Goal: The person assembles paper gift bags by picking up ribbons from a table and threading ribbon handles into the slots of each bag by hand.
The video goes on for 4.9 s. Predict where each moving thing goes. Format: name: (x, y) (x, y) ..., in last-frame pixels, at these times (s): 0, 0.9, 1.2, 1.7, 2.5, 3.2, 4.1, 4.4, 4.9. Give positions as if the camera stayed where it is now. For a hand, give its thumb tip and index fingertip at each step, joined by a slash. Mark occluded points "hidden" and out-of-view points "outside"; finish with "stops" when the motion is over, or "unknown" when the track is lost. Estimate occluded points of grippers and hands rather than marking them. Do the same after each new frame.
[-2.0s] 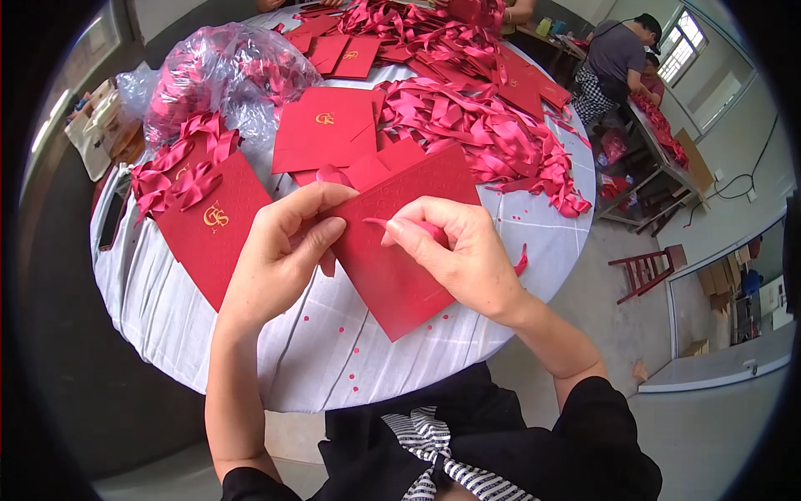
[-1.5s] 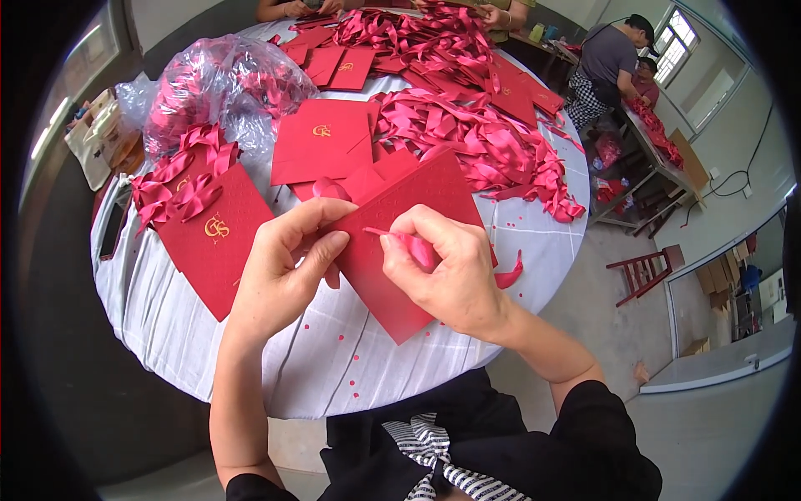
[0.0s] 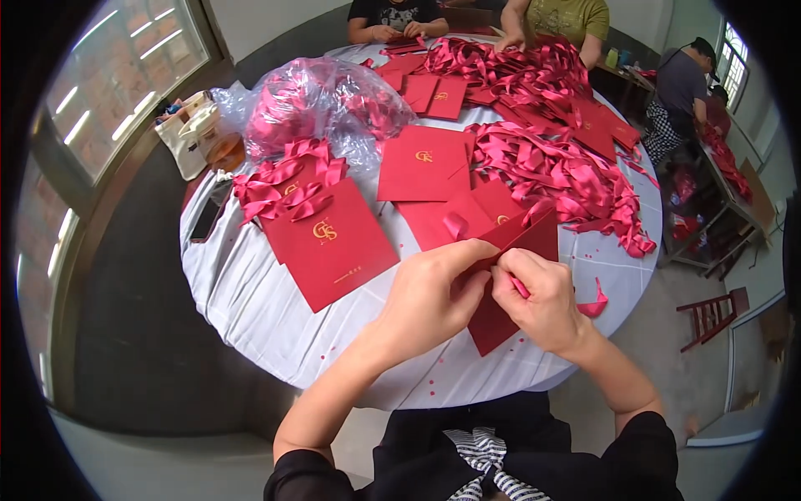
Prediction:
red paper gift bag: (507, 286) (513, 277) (511, 277) (525, 266) (527, 262) (529, 263) (521, 265) (514, 268) (525, 271)
pink satin ribbon: (523, 291) (547, 316) (543, 319) (523, 298) (484, 252) (510, 286) (525, 284) (504, 276) (512, 288)
left hand: (482, 277)/(493, 251) (487, 275)/(493, 250) (481, 279)/(489, 261) (488, 283)/(500, 266) (489, 284)/(504, 270) (492, 260)/(491, 251) (505, 232)/(518, 219) (501, 231)/(511, 222) (519, 251)/(524, 231)
right hand: (498, 272)/(510, 273) (507, 256)/(504, 254) (505, 259)/(504, 263) (482, 201)/(481, 216) (449, 133)/(437, 143) (564, 316)/(556, 308) (583, 271)/(563, 267) (551, 258)/(539, 267) (547, 258)/(546, 268)

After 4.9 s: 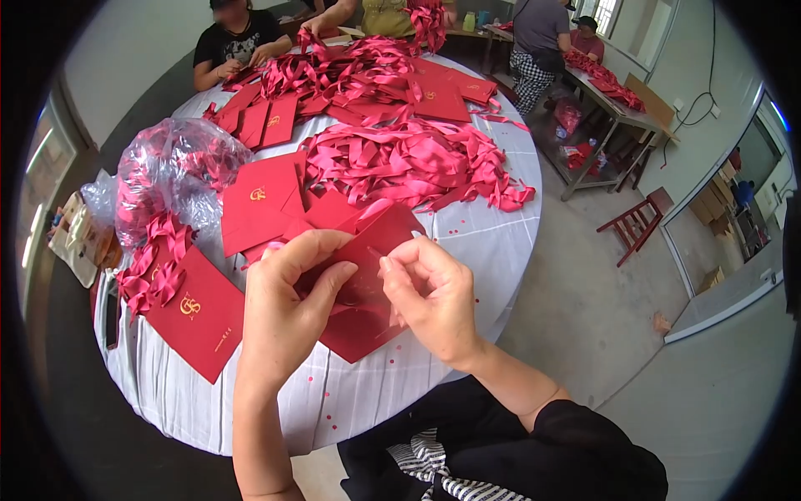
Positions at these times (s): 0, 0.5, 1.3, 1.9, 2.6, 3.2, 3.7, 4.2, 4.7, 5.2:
red paper gift bag: (363, 286) (384, 280) (402, 296) (401, 298) (406, 289) (410, 298) (412, 294) (387, 300) (374, 346) (368, 369)
pink satin ribbon: (357, 308) (382, 303) (429, 318) (386, 247) (405, 239) (414, 242) (424, 218) (420, 241) (372, 324) (353, 333)
left hand: (348, 268)/(347, 245) (363, 283)/(380, 249) (382, 298)/(386, 285) (369, 293)/(376, 281) (382, 298)/(385, 285) (383, 297)/(389, 283) (387, 299)/(390, 286) (354, 288)/(367, 253) (319, 314)/(343, 324) (259, 292)/(284, 299)
right hand: (383, 263)/(388, 273) (391, 266)/(403, 269) (399, 269)/(405, 263) (374, 175)/(377, 185) (451, 260)/(447, 280) (409, 226)/(379, 249) (445, 155)/(417, 176) (408, 225)/(379, 240) (382, 261)/(371, 285) (376, 288)/(364, 305)

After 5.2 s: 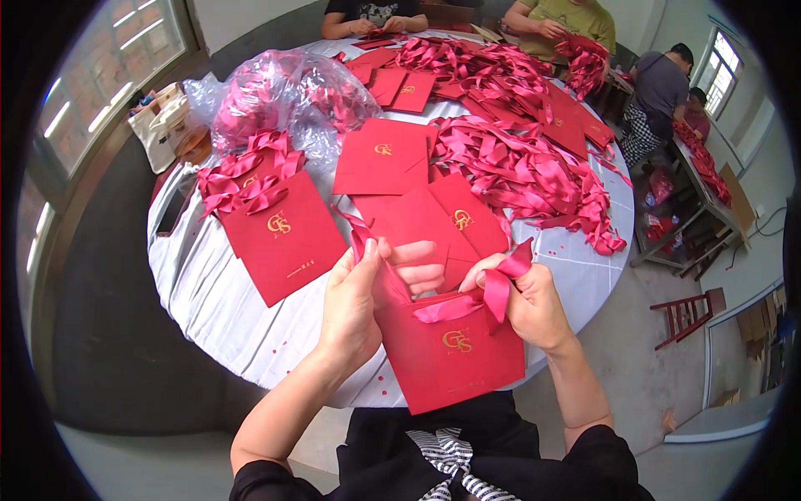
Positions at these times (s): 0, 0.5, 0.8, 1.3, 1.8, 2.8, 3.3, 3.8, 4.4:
red paper gift bag: (451, 347) (325, 257) (302, 254) (281, 235) (262, 230) (264, 288) (288, 318) (408, 96) (508, 50)
pink satin ribbon: (448, 308) (300, 214) (276, 218) hidden hidden hidden hidden hidden hidden
stack of red gift bags with ribbon handles: (275, 225) (275, 225) (283, 244) (270, 222) (258, 213) (246, 245) (264, 284) (484, 74) (532, 52)
left hand: (374, 237)/(395, 252) (176, 170)/(201, 159) (272, 259)/(224, 220) (248, 214)/(222, 187) (233, 196)/(237, 191) (211, 283)/(185, 251) (179, 270)/(164, 235) (330, 81)/(354, 70) (492, 42)/(484, 46)
right hand: (485, 275)/(469, 286) (338, 161)/(326, 164) (325, 251)/(338, 205) (293, 230)/(317, 196) (270, 211)/(294, 197) (279, 279)/(259, 219) (281, 316)/(253, 253) (520, 204)/(506, 199) (521, 284)/(525, 270)

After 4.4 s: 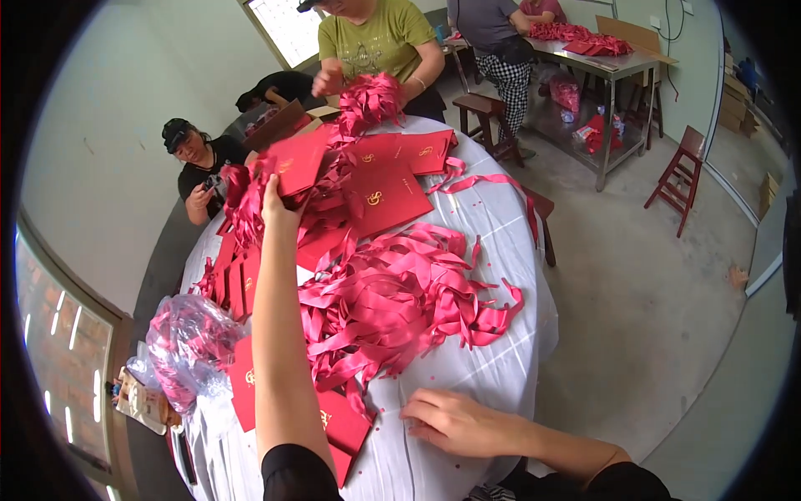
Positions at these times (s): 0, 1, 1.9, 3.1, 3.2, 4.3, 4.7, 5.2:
red paper gift bag: (293, 163) (342, 171) hidden hidden hidden hidden hidden hidden
stack of red gift bags with ribbon handles: (282, 173) (346, 187) stops
red paper gift bag: (332, 428) (332, 428) (332, 428) outside outside (302, 499) (297, 469) (303, 459)
pink satin ribbon: hidden hidden hidden hidden hidden hidden (448, 267) (383, 370)
left hand: (273, 171)/(278, 175) (286, 193)/(288, 220) (294, 460)/(273, 436) (295, 492)/(284, 484) (295, 495)/(284, 487) outside (276, 495)/(271, 492) (270, 478)/(264, 472)
right hand: (412, 433)/(408, 417) (415, 426)/(412, 412) (434, 398)/(423, 396) (335, 499)/(292, 487) (331, 499)/(288, 486) (390, 399)/(381, 387) (428, 265)/(450, 261) (306, 309)/(323, 305)

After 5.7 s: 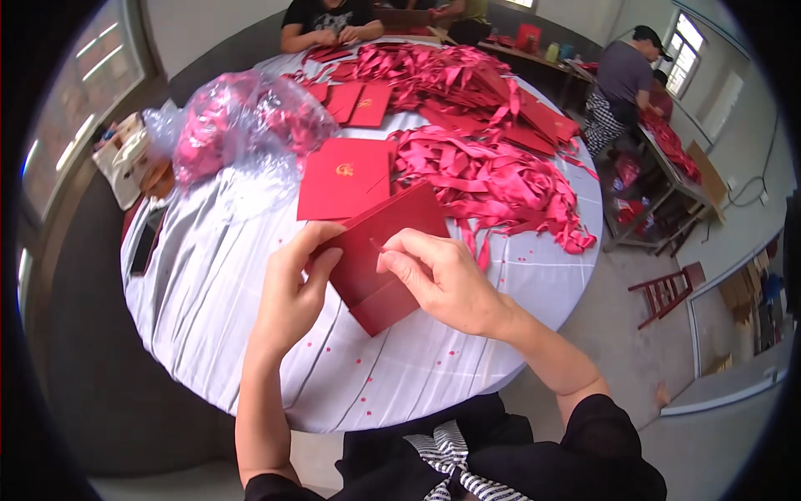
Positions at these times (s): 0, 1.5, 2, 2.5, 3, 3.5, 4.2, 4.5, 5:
red paper gift bag: (386, 257) (395, 248) (402, 243) (407, 243) (394, 278) (415, 295) (434, 283) (441, 284) (432, 264)
pink satin ribbon: (432, 263) (444, 257) (447, 259) (474, 279) (410, 270) (429, 308) (421, 301) (383, 267) (401, 306)
left hand: (335, 253)/(342, 235) (355, 285)/(363, 258) (362, 288)/(374, 257) (363, 284)/(373, 255) (356, 288)/(369, 257) (379, 294)/(381, 274) (390, 302)/(389, 293) (391, 297)/(405, 280) (378, 290)/(390, 275)
right hand: (389, 256)/(388, 262) (380, 280)/(395, 289) (391, 282)/(403, 278) (386, 277)/(391, 274) (390, 272)/(404, 248) (397, 255)/(407, 255) (352, 188)/(352, 197) (306, 128)/(311, 146) (402, 323)/(423, 306)

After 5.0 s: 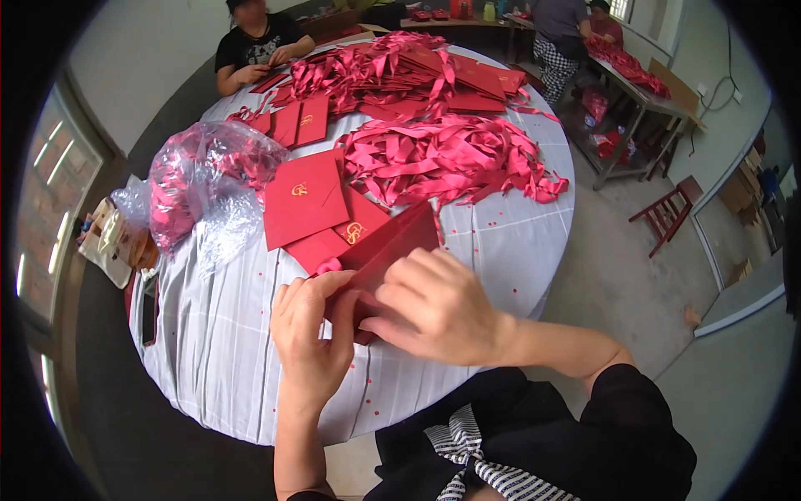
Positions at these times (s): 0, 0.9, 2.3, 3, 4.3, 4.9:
red paper gift bag: (388, 257) (406, 267) (390, 280) (406, 257) (416, 270) (415, 269)
pink satin ribbon: (369, 304) (450, 299) (378, 292) (414, 293) (429, 263) (389, 199)
left hand: (345, 295)/(347, 279) (357, 289)/(373, 255) (376, 250)/(381, 232) (398, 271)/(409, 244) (389, 273)/(385, 257) (390, 269)/(383, 258)
right hand: (376, 320)/(389, 299) (518, 302)/(512, 288) (405, 260)/(417, 278) (421, 265)/(430, 272) (391, 257)/(399, 248) (400, 109)/(374, 124)

